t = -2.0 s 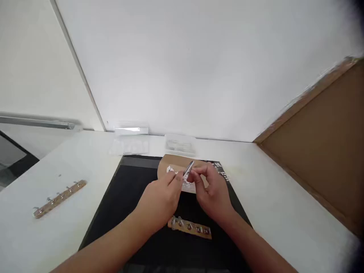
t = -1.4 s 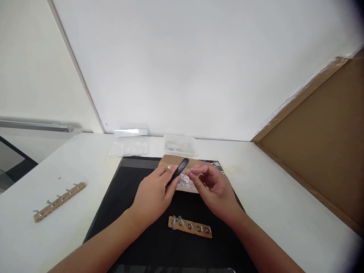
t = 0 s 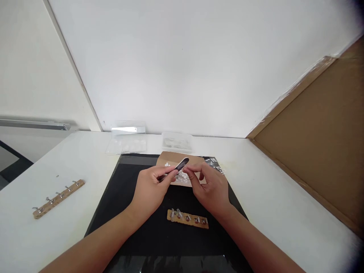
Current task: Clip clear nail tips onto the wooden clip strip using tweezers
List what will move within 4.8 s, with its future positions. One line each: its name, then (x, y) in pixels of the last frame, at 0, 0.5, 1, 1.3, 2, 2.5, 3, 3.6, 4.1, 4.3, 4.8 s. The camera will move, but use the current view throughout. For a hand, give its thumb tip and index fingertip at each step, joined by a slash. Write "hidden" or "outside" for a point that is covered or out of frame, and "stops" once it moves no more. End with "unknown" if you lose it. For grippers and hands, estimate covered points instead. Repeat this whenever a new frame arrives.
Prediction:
black nail file: (173, 171) (173, 172) (173, 171) (177, 172) (180, 169) (181, 167) (181, 167) (181, 168) (180, 169) (183, 166) (146, 159)
left hand: (177, 172)/(180, 169) (175, 171)/(179, 168) (175, 172)/(179, 169) (175, 172)/(180, 169) (176, 174)/(181, 170) (174, 173)/(179, 169) (176, 173)/(181, 170) (175, 175)/(181, 169) (173, 174)/(180, 167) (175, 173)/(181, 166) (147, 158)/(149, 153)
right hand: (187, 169)/(187, 170) (186, 169)/(186, 169) (186, 169)/(186, 170) (191, 167)/(191, 171) (188, 166)/(190, 172) (188, 166)/(189, 172) (189, 165)/(190, 171) (188, 166)/(189, 172) (185, 167)/(187, 174) (185, 167)/(186, 174) (184, 173)/(190, 178)

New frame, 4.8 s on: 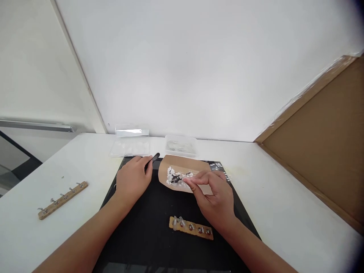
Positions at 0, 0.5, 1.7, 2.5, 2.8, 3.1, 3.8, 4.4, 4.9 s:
black nail file: (149, 163) (126, 188) stops
clear nail tip: (183, 180) (180, 184) (186, 196) (189, 198) (192, 203) (190, 203) (190, 210) stops
left hand: (149, 162)/(152, 156) (177, 176)/(176, 184) (187, 196)/(187, 196) (182, 188)/(179, 195) (175, 179)/(178, 180) (162, 169)/(171, 161) (157, 169)/(152, 145) (158, 171)/(154, 148) (159, 173)/(157, 151)
right hand: (187, 179)/(194, 185) (185, 183)/(194, 192) (183, 192)/(192, 196) (184, 206)/(191, 193) (187, 213)/(193, 196) (187, 215)/(191, 199) (186, 221)/(191, 204) stops

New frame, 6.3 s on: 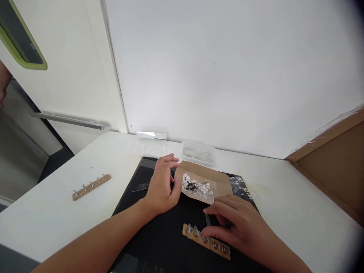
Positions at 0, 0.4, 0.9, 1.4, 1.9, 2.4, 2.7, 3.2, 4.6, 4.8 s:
clear nail tip: (208, 220) (208, 220) (208, 222) (208, 224) (212, 238) (208, 238) stops
left hand: (178, 178)/(182, 166) (181, 179)/(182, 168) (189, 178)/(189, 178) (177, 171)/(189, 158) (177, 176)/(186, 162) (177, 177)/(183, 167) (177, 178)/(183, 169) stops
right hand: (204, 229)/(208, 216) (205, 227)/(209, 215) (205, 233)/(209, 217) (204, 236)/(209, 219) (208, 259)/(221, 237) (205, 257)/(215, 237) (205, 257)/(213, 238) (206, 255)/(213, 237) (205, 257)/(214, 238) (206, 258)/(214, 238)

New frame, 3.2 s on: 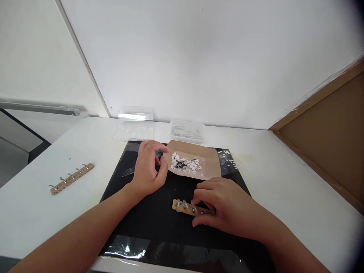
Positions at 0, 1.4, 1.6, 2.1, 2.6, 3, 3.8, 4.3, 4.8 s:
left hand: (163, 159)/(168, 151) (163, 160)/(167, 151) (163, 160)/(167, 151) (163, 160)/(167, 152) (165, 159)/(169, 154) (173, 159)/(174, 157) (161, 154)/(141, 126) (160, 155)/(148, 133) (160, 155)/(150, 138)
right hand: (193, 224)/(200, 208) (193, 225)/(202, 208) (194, 227)/(201, 208) (193, 225)/(198, 206) (196, 207)/(197, 191) (203, 177)/(202, 178) (217, 156)/(219, 142) (239, 167)/(227, 153) (227, 164)/(231, 155)

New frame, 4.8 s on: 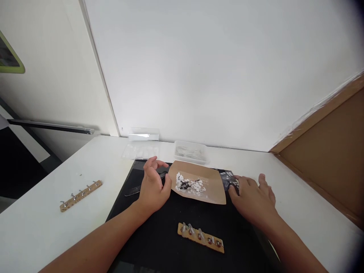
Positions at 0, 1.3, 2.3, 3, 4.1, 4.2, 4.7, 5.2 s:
left hand: (166, 174)/(159, 158) (167, 176)/(162, 165) (168, 176)/(163, 165) (168, 176)/(163, 167) (169, 177)/(164, 169) stops
right hand: (232, 186)/(235, 177) (232, 186)/(234, 181) (227, 187)/(241, 177) (231, 185)/(238, 176) (230, 187)/(246, 178) (229, 185)/(248, 176) (228, 182)/(250, 170) (242, 197)/(250, 169)

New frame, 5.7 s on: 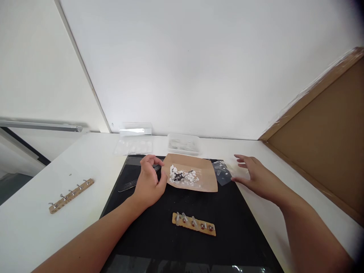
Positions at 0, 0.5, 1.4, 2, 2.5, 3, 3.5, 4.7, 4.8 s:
clear sheet of adhesive tabs: (225, 171) (231, 163) (245, 168) hidden hidden hidden hidden hidden hidden
left hand: (164, 172)/(158, 163) (164, 172)/(158, 163) (164, 172)/(159, 163) (164, 172)/(159, 164) (165, 173)/(159, 165) (167, 169)/(166, 171) (169, 167)/(170, 172) stops
right hand: (232, 175)/(235, 156) (239, 166)/(237, 158) (263, 164)/(261, 160) (241, 167)/(240, 165) (238, 169)/(237, 171) (226, 167)/(226, 168) (224, 168)/(224, 170) (227, 166)/(226, 167) (226, 166)/(224, 166)

